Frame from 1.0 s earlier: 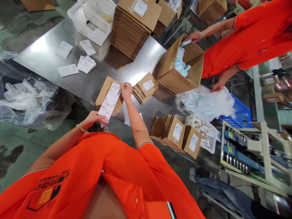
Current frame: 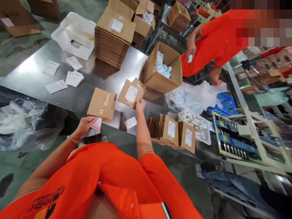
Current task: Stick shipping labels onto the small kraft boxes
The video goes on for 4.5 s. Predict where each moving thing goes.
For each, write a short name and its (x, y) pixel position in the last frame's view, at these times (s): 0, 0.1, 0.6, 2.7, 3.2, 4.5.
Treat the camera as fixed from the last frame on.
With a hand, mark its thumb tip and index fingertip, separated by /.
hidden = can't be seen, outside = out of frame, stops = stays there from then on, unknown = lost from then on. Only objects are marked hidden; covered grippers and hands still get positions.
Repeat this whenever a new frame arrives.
stack of shipping labels: (96, 125) (95, 123) (86, 131) (93, 122) (86, 130) (88, 127)
flat kraft box with white logo: (130, 94) (136, 90) (132, 93) hidden hidden hidden
flat kraft box with white logo: (102, 103) (102, 103) (102, 103) (133, 91) (131, 93) (131, 93)
white shipping label: (131, 94) (136, 89) (132, 93) hidden hidden hidden
left hand: (98, 121)/(98, 119) (97, 125)/(96, 119) (79, 120)/(77, 115) (97, 125)/(95, 118) (79, 118)/(76, 116) (90, 124)/(89, 121)
right hand: (135, 99)/(136, 97) (129, 98)/(134, 95) (86, 124)/(88, 123) (135, 96)/(140, 93) (86, 126)/(86, 121) (94, 102)/(100, 94)

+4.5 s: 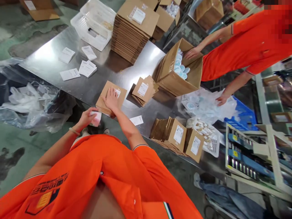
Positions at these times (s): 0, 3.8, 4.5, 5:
stack of shipping labels: (95, 118) (95, 121) (102, 118) (100, 123)
white shipping label: hidden hidden (102, 115) (112, 98)
right hand: (104, 94)/(111, 87) (94, 113)/(97, 110) (109, 109)/(107, 110) (116, 93)/(122, 87)

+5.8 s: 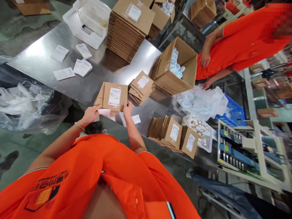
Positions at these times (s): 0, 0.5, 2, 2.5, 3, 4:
stack of shipping labels: (104, 113) (90, 113) (101, 119) (94, 119) (95, 116) (97, 122)
flat kraft box with white logo: (115, 97) (144, 82) (144, 82) (144, 82) hidden hidden
flat kraft box with slotted flaps: hidden (108, 98) (108, 98) (109, 98) (119, 94) (141, 86)
white shipping label: (115, 97) (145, 82) (145, 82) (145, 82) hidden hidden
white shipping label: hidden hidden (110, 97) (110, 97) (119, 94) (141, 85)
left hand: (97, 112)/(100, 107) (88, 108)/(87, 107) (102, 125)/(100, 123) (96, 113)/(96, 108) (96, 118)/(93, 114) (98, 117)/(96, 113)
right hand: (126, 102)/(126, 100) (93, 119)/(96, 117) (115, 92)/(118, 87) (120, 98)/(122, 95) unknown

